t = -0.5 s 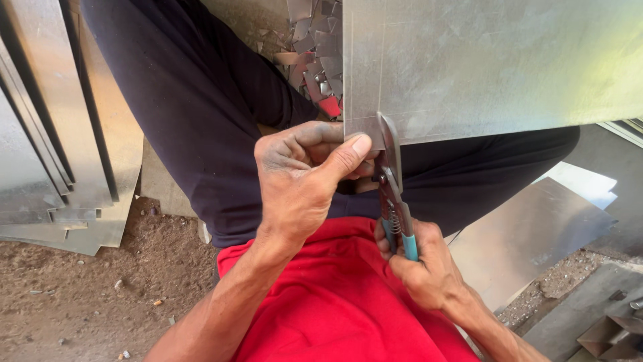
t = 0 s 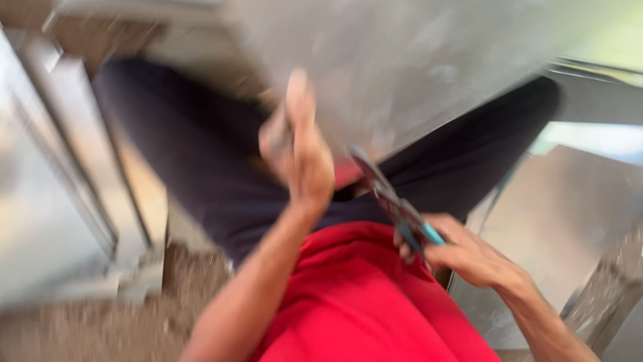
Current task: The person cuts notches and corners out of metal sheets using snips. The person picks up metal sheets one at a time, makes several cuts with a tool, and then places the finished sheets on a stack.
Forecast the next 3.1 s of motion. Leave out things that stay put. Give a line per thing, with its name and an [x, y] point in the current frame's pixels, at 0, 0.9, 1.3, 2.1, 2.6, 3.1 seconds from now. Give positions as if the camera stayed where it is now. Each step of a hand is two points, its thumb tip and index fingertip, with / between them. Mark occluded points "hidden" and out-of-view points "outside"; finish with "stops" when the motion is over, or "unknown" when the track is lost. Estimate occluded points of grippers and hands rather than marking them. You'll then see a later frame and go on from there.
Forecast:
tin snips with teal handles: [394, 204] [462, 189] [465, 175] [402, 194] [353, 174] [360, 176]
large galvanized metal sheet: [402, 60] [342, 71] [328, 39] [441, 38] [388, 33] [405, 34]
left hand: [307, 87]/[323, 123] [464, 133]/[465, 126] [469, 89]/[458, 107] [303, 124]/[313, 120] [299, 121]/[300, 115] [303, 60]/[297, 91]
right hand: [425, 263]/[399, 246] [452, 244]/[438, 228] [480, 222]/[479, 210] [412, 263]/[388, 236] [362, 249]/[340, 211] [367, 232]/[364, 233]

